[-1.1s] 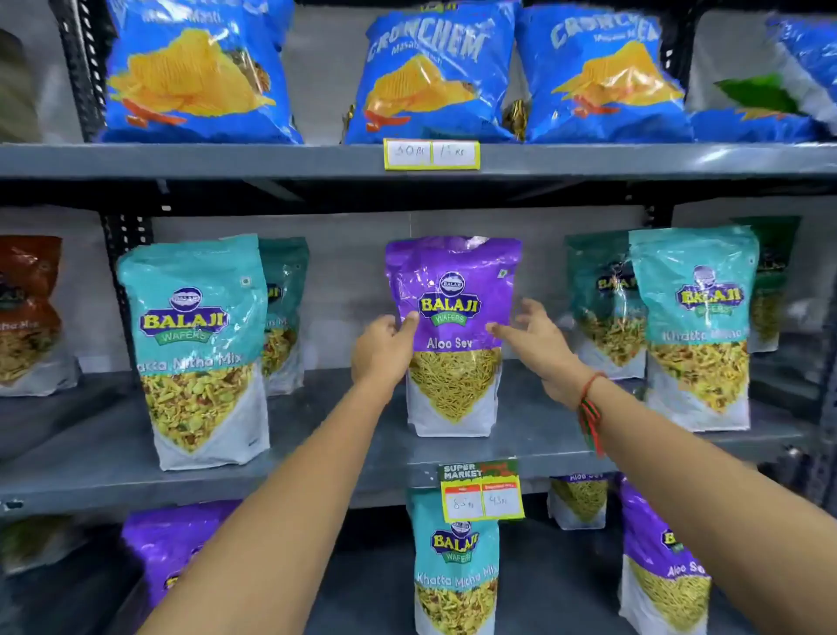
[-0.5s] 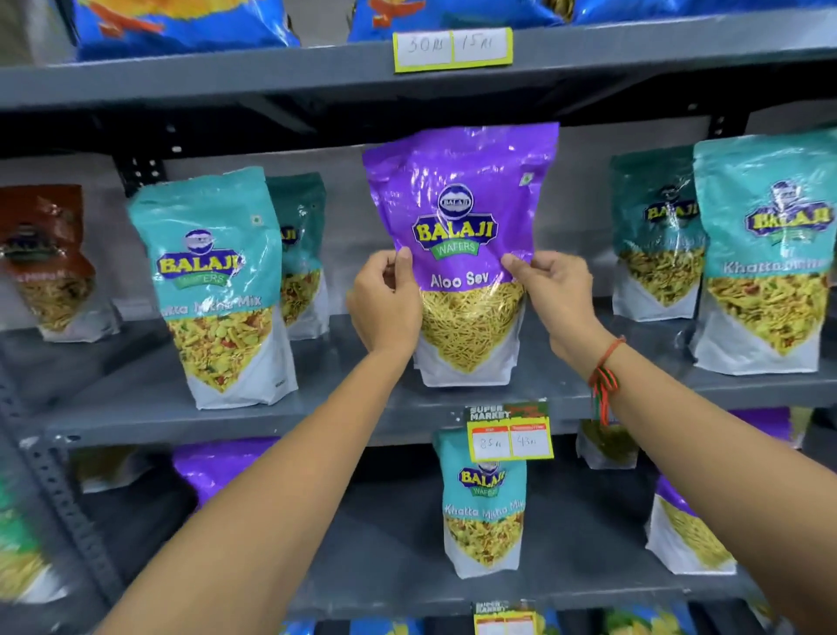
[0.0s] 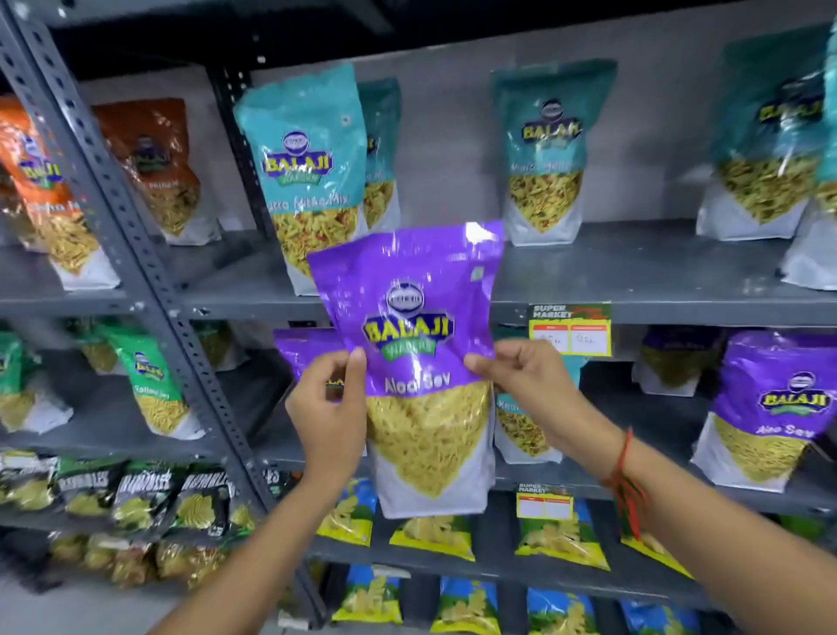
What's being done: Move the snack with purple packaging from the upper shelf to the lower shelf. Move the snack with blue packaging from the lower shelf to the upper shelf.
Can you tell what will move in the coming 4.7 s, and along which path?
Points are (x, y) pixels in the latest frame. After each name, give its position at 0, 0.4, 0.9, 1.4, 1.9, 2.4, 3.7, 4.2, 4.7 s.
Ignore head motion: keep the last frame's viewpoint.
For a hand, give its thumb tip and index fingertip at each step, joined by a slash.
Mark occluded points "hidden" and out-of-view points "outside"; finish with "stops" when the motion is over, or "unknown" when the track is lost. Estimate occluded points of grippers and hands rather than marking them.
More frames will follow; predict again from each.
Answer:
purple Balaji Aloo Sev pouch: (417, 369) (426, 409) (430, 393) stops
teal Balaji Khatta Mitha Mix pouch: (530, 408) (530, 408) (530, 408) (530, 408) (538, 417) (544, 460) (520, 195) (563, 192) (568, 185)
left hand: (355, 354)/(364, 369) (390, 404)/(391, 415) (397, 392)/(392, 392) (502, 392)/(490, 385) (506, 402)/(502, 423) (496, 427)/(494, 436) (500, 280)/(485, 257) (545, 275)/(525, 257) (512, 257)/(483, 232)
right hand: (468, 362)/(469, 373) (453, 408)/(478, 427) (461, 396)/(463, 400) (584, 396)/(593, 395) (572, 408)/(591, 431) (594, 428)/(607, 456) (538, 279)/(544, 239) (580, 280)/(582, 242) (584, 237)/(632, 198)

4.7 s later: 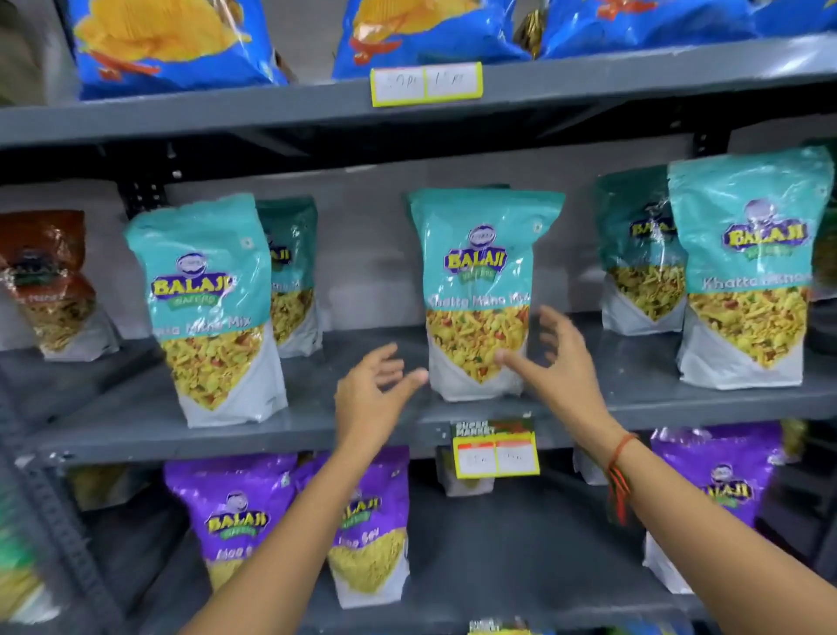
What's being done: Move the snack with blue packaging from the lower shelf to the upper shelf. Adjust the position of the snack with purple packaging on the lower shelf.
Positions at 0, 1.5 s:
purple Balaji Aloo Sev pouch: (366, 526) (467, 517)
left hand: (427, 375)/(398, 347) (465, 560)/(442, 543)
right hand: (494, 355)/(536, 311) (489, 572)/(498, 547)

